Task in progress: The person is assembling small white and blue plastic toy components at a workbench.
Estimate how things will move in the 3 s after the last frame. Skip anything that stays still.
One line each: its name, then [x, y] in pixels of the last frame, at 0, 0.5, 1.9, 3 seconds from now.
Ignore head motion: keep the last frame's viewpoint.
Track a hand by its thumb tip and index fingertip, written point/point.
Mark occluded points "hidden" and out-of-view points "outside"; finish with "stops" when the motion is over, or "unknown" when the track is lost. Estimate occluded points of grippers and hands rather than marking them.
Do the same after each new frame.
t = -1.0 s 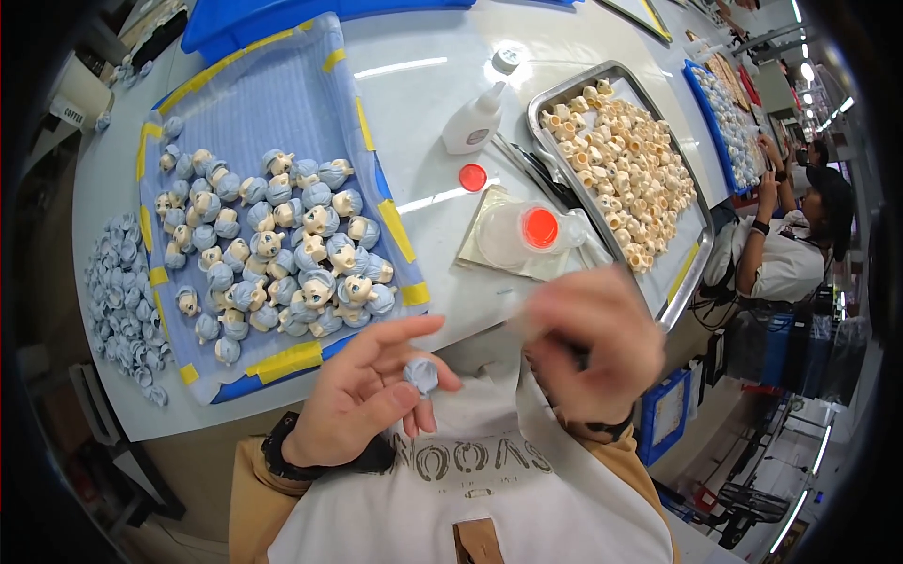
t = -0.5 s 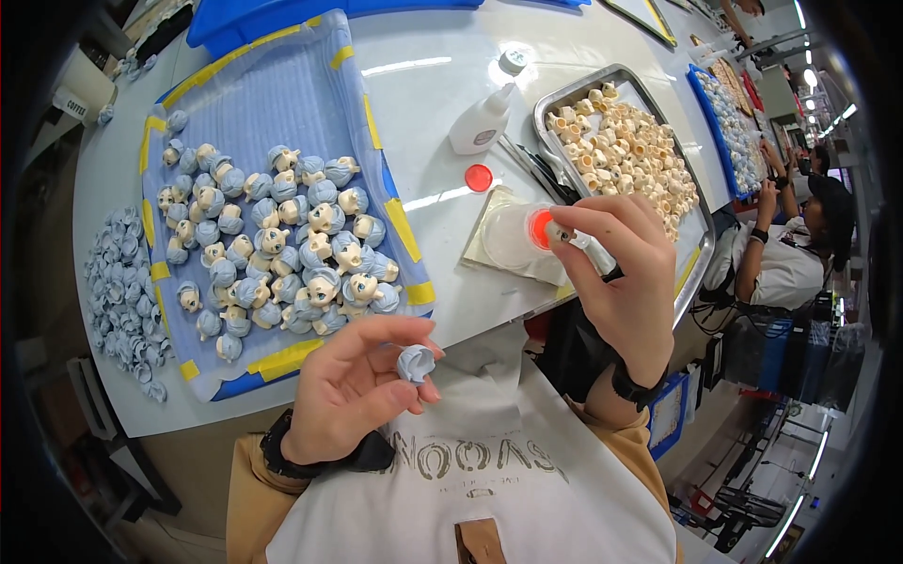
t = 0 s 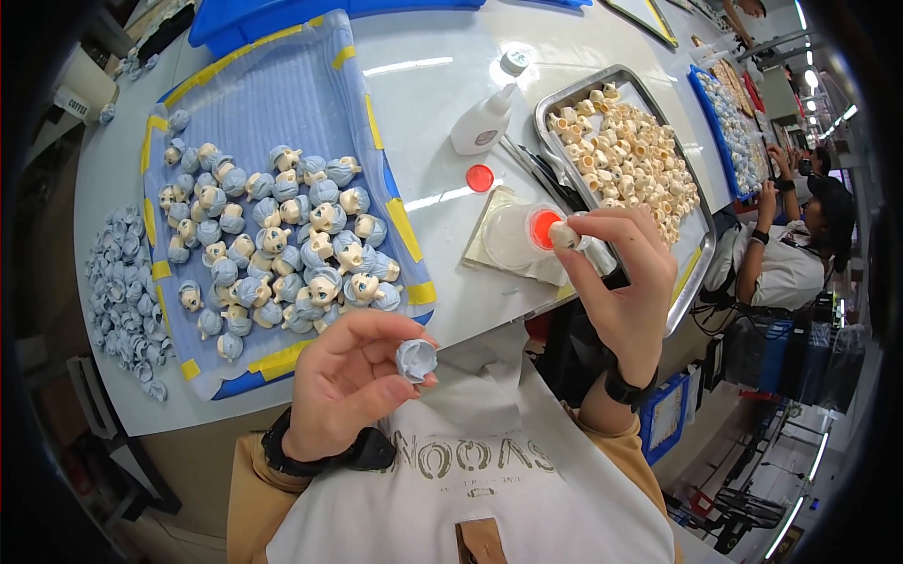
cream toy head piece: [564, 235] [453, 369] [436, 372] hidden
left hand: [403, 390]/[410, 328] [416, 385]/[425, 327] [390, 410]/[384, 331] [173, 364]/[148, 368]
right hand: [569, 248]/[577, 229] [478, 384]/[477, 359] [438, 393]/[423, 350] [435, 366]/[400, 327]

